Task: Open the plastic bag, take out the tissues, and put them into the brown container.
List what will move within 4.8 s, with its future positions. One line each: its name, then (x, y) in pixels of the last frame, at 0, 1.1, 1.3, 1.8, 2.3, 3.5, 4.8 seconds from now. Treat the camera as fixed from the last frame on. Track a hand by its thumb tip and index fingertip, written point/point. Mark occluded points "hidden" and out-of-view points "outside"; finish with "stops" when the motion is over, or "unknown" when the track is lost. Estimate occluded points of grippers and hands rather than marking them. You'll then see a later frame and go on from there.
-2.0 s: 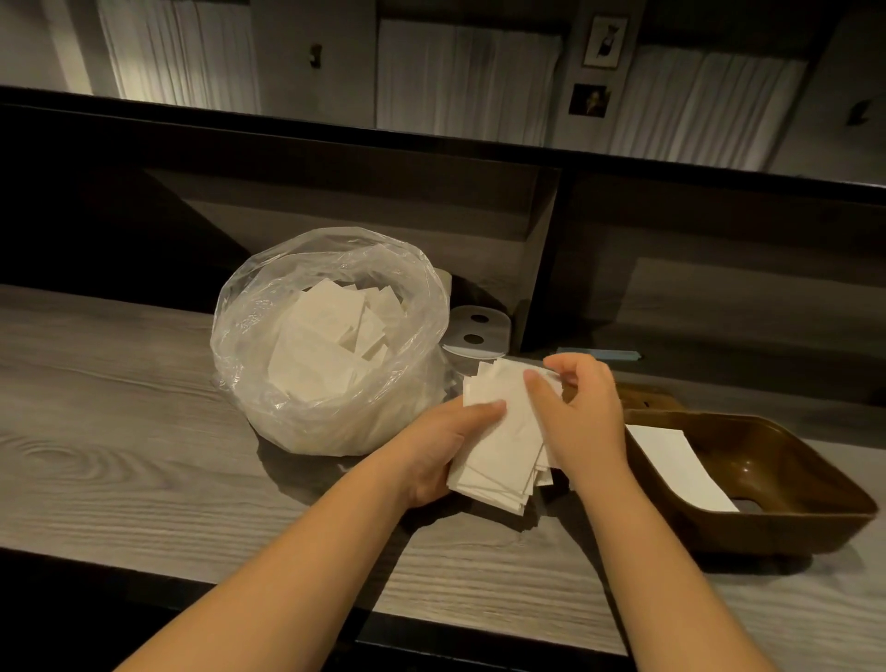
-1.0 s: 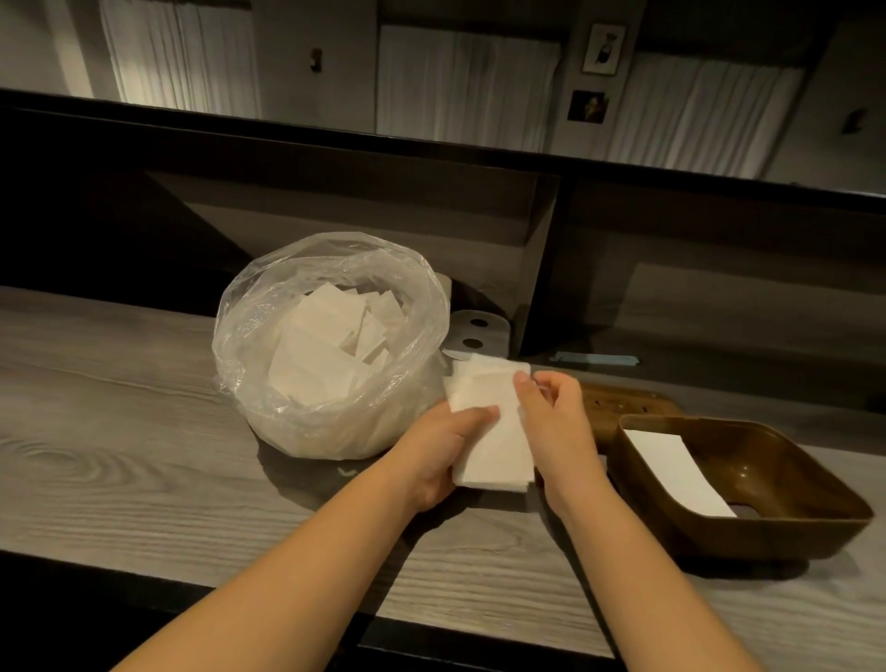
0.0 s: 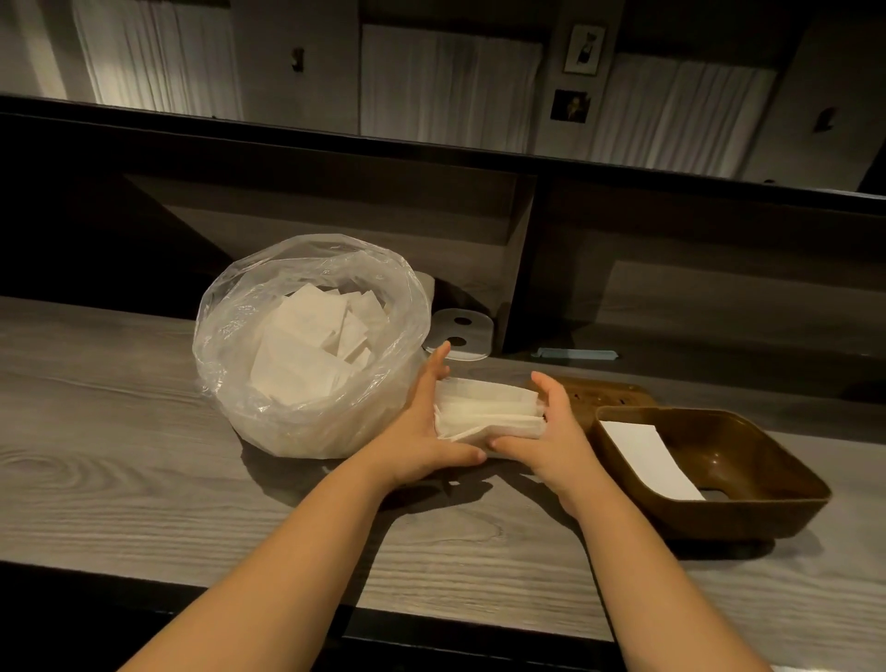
left hand: (486, 450)/(452, 338) (485, 453)/(465, 344) (473, 431)/(478, 371) (487, 462)/(473, 354) (482, 455)/(469, 353) (482, 431)/(475, 407) (474, 444)/(469, 353)
right hand: (483, 438)/(525, 369) (491, 429)/(536, 360) (498, 428)/(526, 370) (484, 443)/(512, 373) (484, 442)/(508, 371) (505, 401)/(516, 378) (476, 444)/(498, 374)

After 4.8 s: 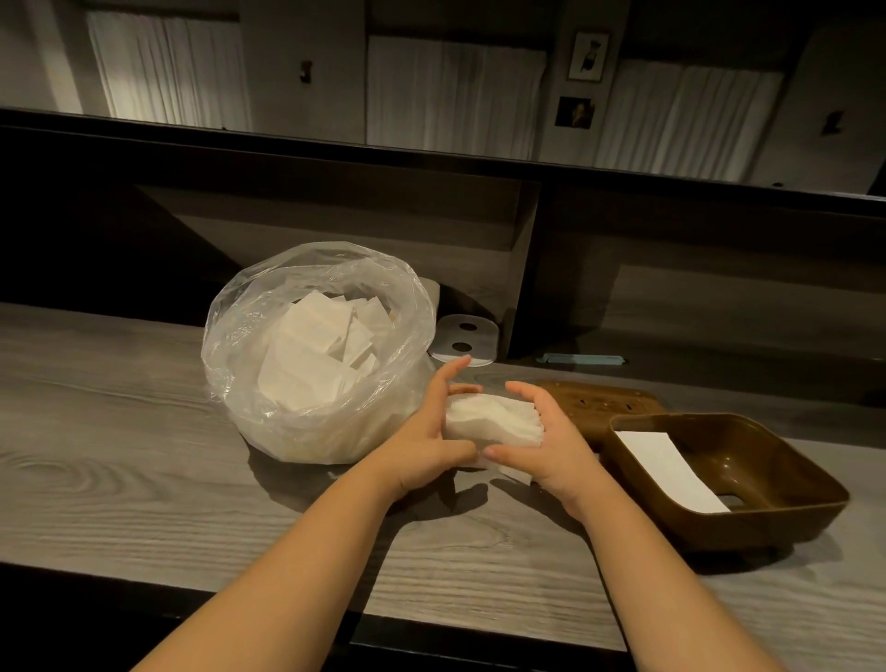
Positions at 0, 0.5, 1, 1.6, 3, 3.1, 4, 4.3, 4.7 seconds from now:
stack of white folded tissues: (493, 424) (498, 430) (495, 423) (472, 444) (476, 447) (475, 447) (470, 438) (470, 434) (474, 428)
left hand: (480, 450)/(474, 359) (473, 442)/(473, 359) (478, 436)/(473, 388) (488, 462)/(514, 424) (492, 404)/(523, 429) (496, 417)/(523, 436) (483, 400)/(509, 427) (478, 406)/(505, 417) (477, 402)/(501, 410)
right hand: (482, 450)/(503, 379) (495, 440)/(521, 373) (513, 410)/(532, 370) (505, 423)/(500, 386) (500, 384)/(504, 384) (496, 387)/(498, 386) (484, 403)/(500, 362) (504, 384)/(518, 366) (526, 374)/(529, 359)

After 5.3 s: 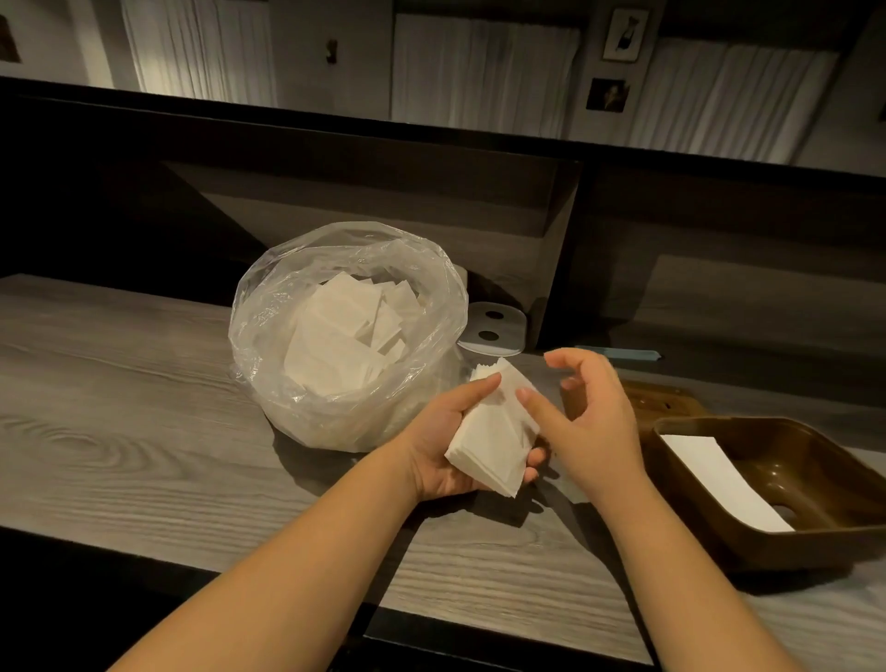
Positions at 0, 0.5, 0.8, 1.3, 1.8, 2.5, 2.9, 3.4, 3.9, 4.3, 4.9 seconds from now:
stack of white folded tissues: (496, 430) (493, 428) (495, 462) (530, 410) (522, 423) (531, 419) (528, 421) (540, 431) (506, 450) (508, 451) (498, 442)
left hand: (510, 381)/(542, 418) (517, 393)/(551, 419) (505, 451)/(559, 453) (510, 421)/(512, 390) (493, 407)/(496, 375) (500, 442)/(515, 352) (509, 438)/(503, 365) (491, 360)/(544, 426) (526, 461)/(565, 440) (529, 465)/(567, 449) (512, 366)/(555, 421)
right hand: (514, 385)/(540, 355) (498, 400)/(522, 350) (519, 444)/(511, 411) (531, 397)/(555, 373) (539, 430)/(551, 389) (525, 447)/(559, 363) (531, 444)/(549, 389) (559, 417)/(555, 373) (547, 395)/(540, 389) (590, 359)/(584, 364) (520, 386)/(528, 396)

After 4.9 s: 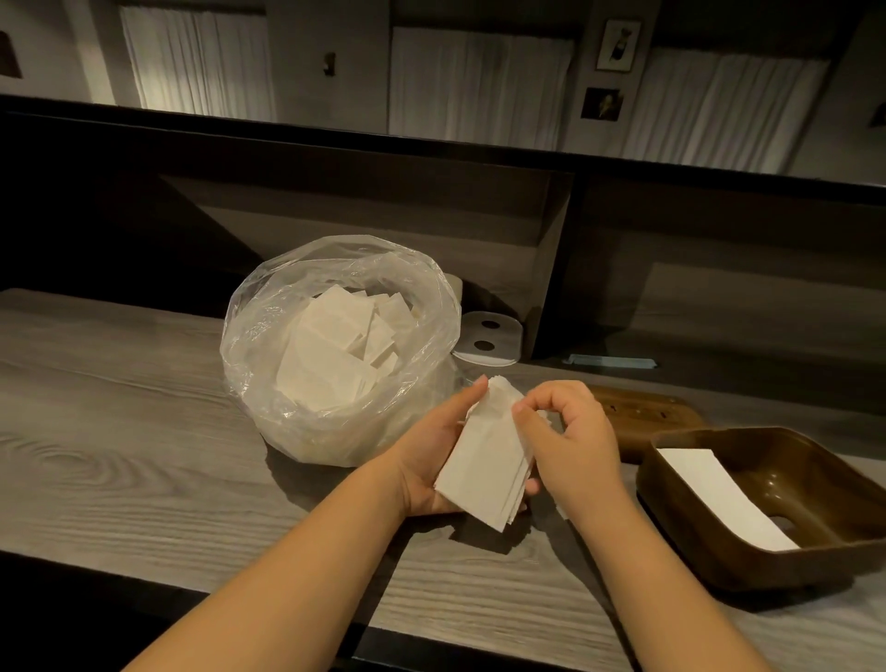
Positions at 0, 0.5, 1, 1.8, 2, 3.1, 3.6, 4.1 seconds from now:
stack of white folded tissues: (490, 456) (488, 461) (521, 417) (580, 416) (647, 385) (706, 470) (712, 477) (717, 481)
left hand: (503, 379)/(547, 433) (510, 453)/(544, 453) (485, 414)/(486, 387) (570, 431)/(569, 394) (634, 408)/(621, 372) (679, 496)/(677, 470) (665, 467)/(683, 441) (741, 504)/(692, 412)
right hand: (512, 398)/(519, 409) (510, 399)/(515, 386) (543, 411)/(555, 392) (563, 391)/(571, 328) (638, 375)/(625, 356) (676, 436)/(690, 432) (678, 411)/(678, 424) (704, 386)/(703, 400)

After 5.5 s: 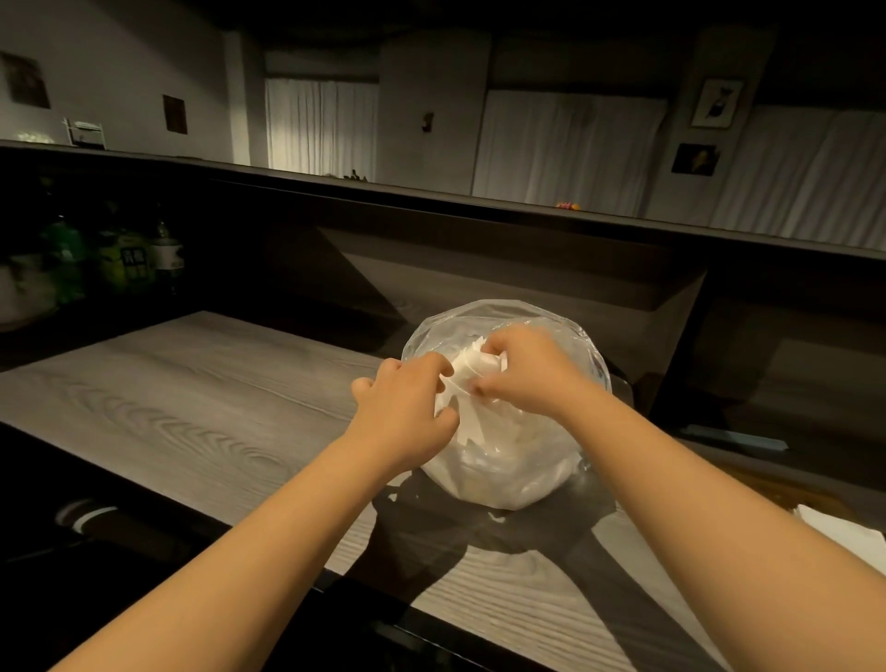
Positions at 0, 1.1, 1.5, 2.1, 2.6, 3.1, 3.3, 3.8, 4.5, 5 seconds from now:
stack of white folded tissues: (471, 377) (673, 437) (712, 448) (678, 478) (647, 501) (644, 506) (665, 486) (650, 511) (657, 499) (657, 499)
left hand: (456, 392)/(452, 357) (648, 419)/(660, 414) (619, 462)/(629, 467) (606, 454)/(639, 464) (616, 452)/(647, 465) (614, 453)/(639, 462) (601, 449)/(620, 458) (659, 470)/(667, 481) (645, 497)/(645, 434) (641, 490)/(641, 419)
right hand: (467, 382)/(479, 367) (683, 418)/(689, 404) (734, 438)/(756, 422) (718, 464)/(713, 434) (685, 471)/(686, 472) (686, 468)/(678, 472) (789, 445)/(792, 449) (675, 454)/(673, 455) (674, 500)/(692, 459) (675, 501)/(700, 453)

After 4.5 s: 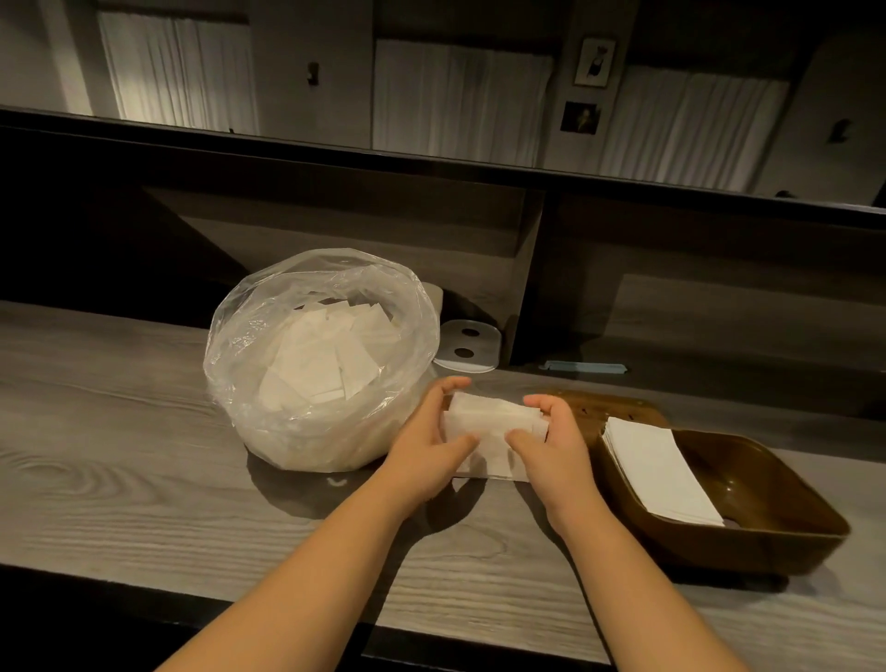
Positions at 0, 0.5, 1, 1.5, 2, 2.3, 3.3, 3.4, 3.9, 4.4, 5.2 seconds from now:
stack of white folded tissues: (493, 435) (492, 435) (492, 438) (486, 428) (564, 386) (671, 386) (669, 468) (673, 470) (672, 428) (672, 428) hidden
left hand: (476, 435)/(473, 375) (473, 429)/(466, 360) (468, 457)/(473, 366) (463, 434)/(463, 388) (562, 411)/(562, 377) (639, 388)/(633, 378) (676, 469)/(645, 417) (676, 450)/(644, 399) (479, 327)/(497, 334) (268, 345)/(296, 328) (269, 337)/(298, 321)
right hand: (506, 434)/(522, 392) (507, 435)/(527, 385) (493, 444)/(514, 392) (503, 425)/(516, 388) (566, 351)/(573, 302) (674, 373)/(663, 365) (662, 418)/(655, 424) (672, 405)/(678, 405) (475, 348)/(463, 355) (371, 329)/(364, 305) (325, 367)/(340, 318)

